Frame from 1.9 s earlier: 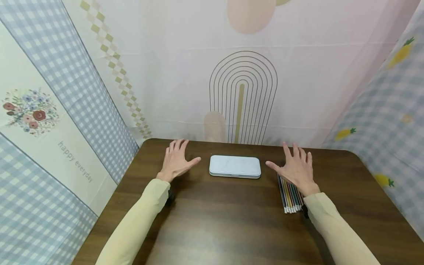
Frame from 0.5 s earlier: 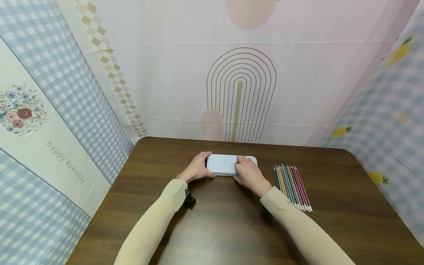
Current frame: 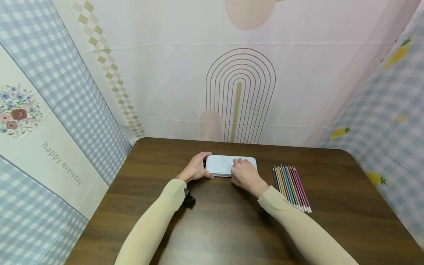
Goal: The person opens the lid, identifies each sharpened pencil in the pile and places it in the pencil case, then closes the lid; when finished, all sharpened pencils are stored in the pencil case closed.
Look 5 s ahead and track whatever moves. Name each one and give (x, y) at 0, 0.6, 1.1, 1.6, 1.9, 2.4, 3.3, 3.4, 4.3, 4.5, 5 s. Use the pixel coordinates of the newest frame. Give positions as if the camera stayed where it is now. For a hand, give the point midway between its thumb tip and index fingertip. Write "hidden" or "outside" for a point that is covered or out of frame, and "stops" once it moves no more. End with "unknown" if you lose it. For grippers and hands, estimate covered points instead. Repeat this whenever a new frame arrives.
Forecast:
right hand: (238, 175) (241, 168) (252, 152) (253, 142) (254, 141) (267, 150) (279, 187) (280, 186) (275, 186) (275, 186) (271, 182)

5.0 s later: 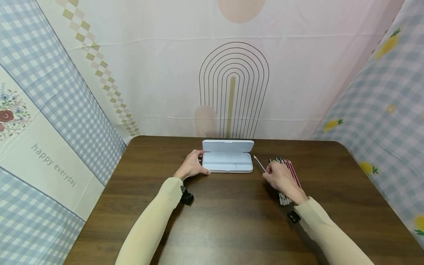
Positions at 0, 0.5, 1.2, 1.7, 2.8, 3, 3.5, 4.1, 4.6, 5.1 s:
white and black pencil: (267, 174) (255, 168) (235, 160) (229, 160) stops
right hand: (268, 176) (257, 168) (236, 160) (228, 159) (228, 160) (228, 160) (229, 156) (240, 158) (258, 165) (275, 176)

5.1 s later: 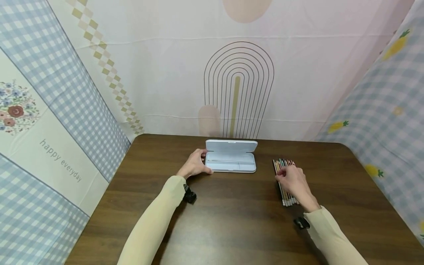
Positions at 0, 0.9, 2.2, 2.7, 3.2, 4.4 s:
yellow pencil: (282, 182) (281, 182) (282, 181) (273, 172) (251, 163) (233, 159)
right hand: (278, 177) (286, 189) (287, 190) (279, 177) (259, 165) (237, 159)

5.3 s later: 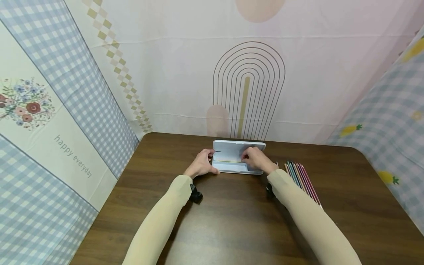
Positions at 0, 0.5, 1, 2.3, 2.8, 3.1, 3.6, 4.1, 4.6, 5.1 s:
red pencil: hidden hidden hidden (294, 186) (293, 186) (293, 186) (293, 184) (285, 174) (270, 169) (255, 162)
right hand: (244, 160) (245, 158) (257, 157) (299, 187) (298, 191) (297, 191) (297, 191) (291, 180) (279, 172) (263, 163)

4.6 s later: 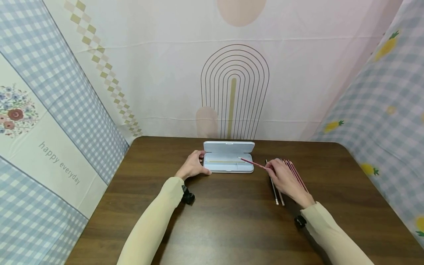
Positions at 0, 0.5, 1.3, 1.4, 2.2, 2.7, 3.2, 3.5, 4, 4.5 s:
red pencil: (260, 166) (245, 161) (233, 157) (231, 158) (228, 160) stops
right hand: (268, 169) (252, 161) (238, 157) (236, 158) (233, 160) (233, 160) (234, 158) (235, 158) (249, 161) (269, 168)

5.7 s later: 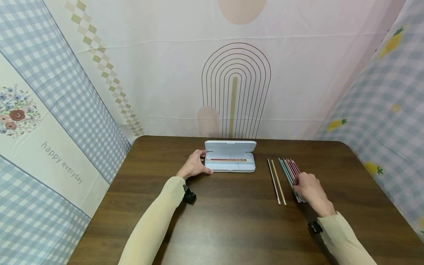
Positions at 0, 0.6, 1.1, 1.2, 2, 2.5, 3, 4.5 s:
teal pencil: (292, 179) (291, 179) (291, 178) (291, 177) (281, 168) (267, 168) (245, 161) (230, 158)
right hand: (296, 187) (297, 190) (296, 190) (296, 189) (290, 178) (277, 173) (259, 166) (239, 156)

